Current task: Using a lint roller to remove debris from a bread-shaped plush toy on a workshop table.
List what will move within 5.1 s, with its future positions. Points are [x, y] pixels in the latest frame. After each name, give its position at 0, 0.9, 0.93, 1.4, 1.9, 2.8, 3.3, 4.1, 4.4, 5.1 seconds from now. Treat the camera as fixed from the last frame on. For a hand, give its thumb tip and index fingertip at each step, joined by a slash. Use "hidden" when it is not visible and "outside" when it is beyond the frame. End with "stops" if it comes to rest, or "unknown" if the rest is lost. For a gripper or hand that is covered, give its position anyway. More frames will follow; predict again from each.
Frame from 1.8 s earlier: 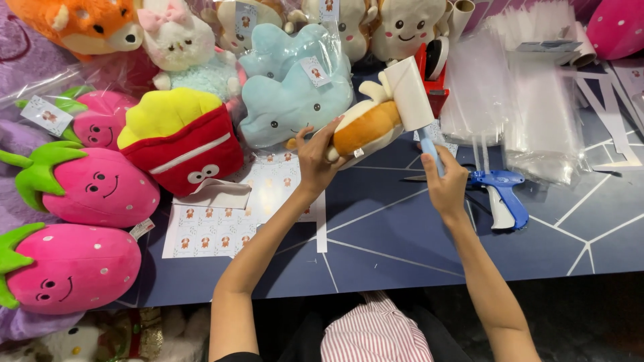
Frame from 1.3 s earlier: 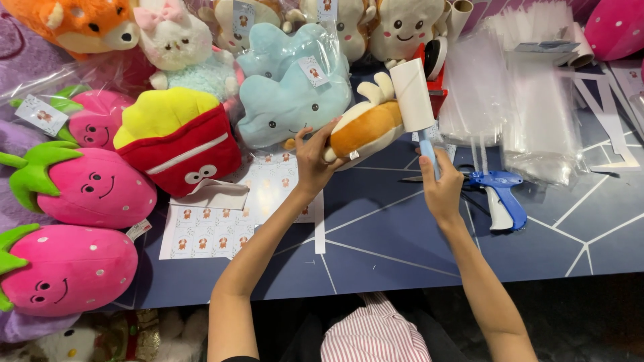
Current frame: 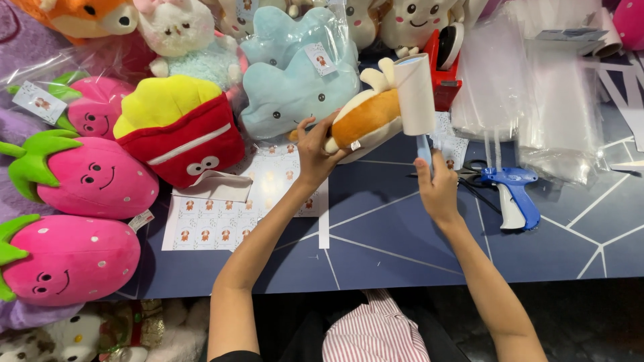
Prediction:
bread-shaped plush toy: [366, 118] [366, 114] [365, 115] [367, 114] [361, 113] [361, 112] [360, 112] [354, 117] [354, 120] [354, 124]
lint roller with blue handle: [418, 108] [421, 104] [414, 108] [428, 101] [410, 110] [409, 112] [406, 115] [413, 111] [415, 113] [408, 123]
right hand: [421, 158]/[421, 166] [429, 156]/[420, 162] [423, 159]/[418, 163] [433, 150]/[422, 157] [421, 157]/[415, 161] [420, 158]/[416, 161] [420, 160]/[414, 163] [428, 157]/[431, 147] [434, 155]/[438, 143] [434, 164]/[436, 148]

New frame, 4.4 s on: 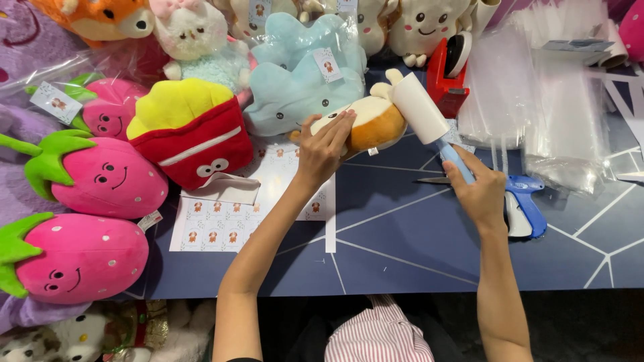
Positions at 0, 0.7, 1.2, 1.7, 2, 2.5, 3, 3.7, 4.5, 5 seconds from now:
bread-shaped plush toy: [364, 126] [365, 130] [367, 130] [365, 129] [365, 129] [366, 131] [366, 133] [375, 136] stops
lint roller with blue handle: [426, 120] [418, 130] [421, 124] [412, 131] [410, 132] [415, 124] [412, 130] [435, 112] stops
left hand: [363, 141]/[356, 116] [364, 142]/[360, 117] [364, 142]/[360, 118] [364, 143]/[360, 117] [364, 143]/[360, 117] [364, 143]/[360, 120] [365, 144]/[361, 123] [373, 152]/[366, 127] [369, 154]/[359, 126] [368, 151]/[359, 124]
right hand: [444, 162]/[448, 150] [443, 170]/[446, 155] [444, 166]/[449, 152] [435, 171]/[441, 155] [432, 172]/[439, 156] [435, 167]/[439, 151] [430, 171]/[435, 155] [443, 160]/[449, 148] [443, 160]/[447, 149] [446, 159]/[451, 146]

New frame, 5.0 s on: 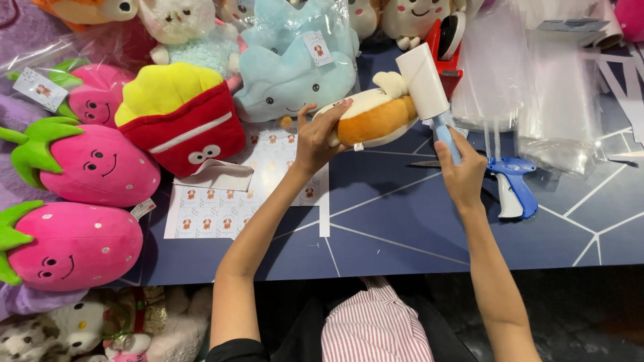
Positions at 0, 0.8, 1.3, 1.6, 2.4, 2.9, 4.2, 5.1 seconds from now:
bread-shaped plush toy: [370, 119] [375, 114] [373, 110] [370, 108] [365, 107] [362, 101] stops
lint roller with blue handle: [427, 95] [435, 89] [435, 92] [426, 96] [420, 100] [410, 105] [403, 113] [414, 101]
left hand: [360, 134]/[350, 106] [361, 136]/[344, 109] [357, 132]/[339, 105] [353, 129]/[335, 104] [352, 123]/[333, 101] [356, 119]/[334, 96] stops
right hand: [437, 140]/[443, 127] [440, 134]/[436, 129] [433, 143]/[420, 148] [424, 149]/[416, 152] [421, 152]/[415, 151] [413, 153]/[413, 151] [413, 157]/[420, 150] [422, 145]/[416, 146]

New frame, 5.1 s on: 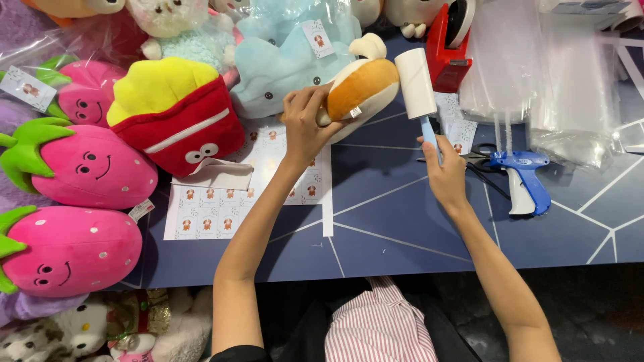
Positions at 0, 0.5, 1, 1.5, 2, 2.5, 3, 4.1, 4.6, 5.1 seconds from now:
bread-shaped plush toy: [358, 96] [358, 97] [368, 96] [365, 98] [360, 95] [366, 92] [370, 95] [372, 99] [365, 103] [366, 104]
lint roller with blue handle: [419, 96] [417, 99] [425, 96] [402, 110] [412, 106] [422, 98] [429, 90] [439, 87] [422, 96] [414, 102]
left hand: [355, 117]/[334, 91] [351, 114]/[330, 93] [359, 118]/[337, 84] [364, 124]/[333, 74] [354, 114]/[333, 81] [353, 117]/[337, 92] [348, 119]/[339, 94] [354, 127]/[348, 99] stops
right hand: [427, 142]/[420, 143] [423, 146]/[411, 151] [427, 149]/[415, 152] [411, 159]/[410, 160] [417, 156]/[416, 157] [426, 150]/[420, 150] [437, 142]/[440, 134] [450, 138]/[458, 124] [437, 146]/[443, 129] [427, 150]/[434, 136]

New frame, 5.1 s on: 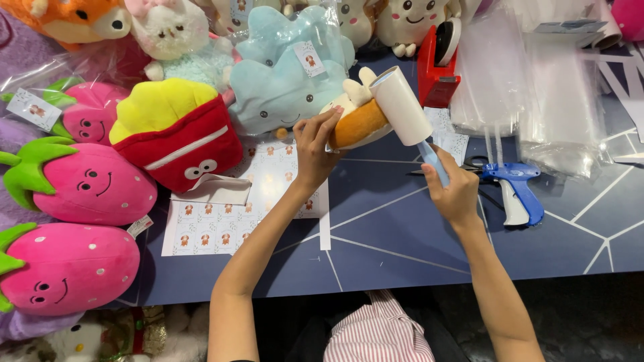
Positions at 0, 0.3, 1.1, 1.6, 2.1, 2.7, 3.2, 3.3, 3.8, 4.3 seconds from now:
lint roller with blue handle: [408, 117] [408, 116] [434, 99] [431, 101] [400, 125] [408, 118] [389, 126] [413, 110] [417, 107] [394, 120]
right hand: [421, 163]/[428, 149] [423, 163]/[428, 150] [443, 147]/[433, 145] [442, 147]/[433, 146] [415, 166]/[421, 155] [423, 165]/[415, 164] [404, 171]/[413, 172] [419, 160]/[416, 168] [423, 159]/[417, 170] [404, 166]/[409, 170]

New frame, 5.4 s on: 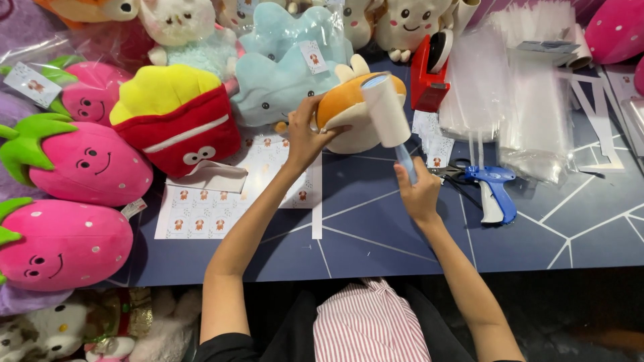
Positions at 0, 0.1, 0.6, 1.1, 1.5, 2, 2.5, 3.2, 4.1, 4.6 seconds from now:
lint roller with blue handle: [390, 122] [412, 112] [408, 111] [408, 111] [409, 111] [406, 112] [407, 112] [379, 129] [398, 118] [406, 113]
right hand: [396, 166]/[404, 172] [408, 153]/[411, 170] [406, 159]/[404, 165] [405, 158]/[404, 168] [408, 157]/[407, 167] [409, 158]/[415, 172] [408, 157]/[413, 172] [392, 170]/[405, 169] [406, 163]/[418, 158] [410, 159]/[418, 159]

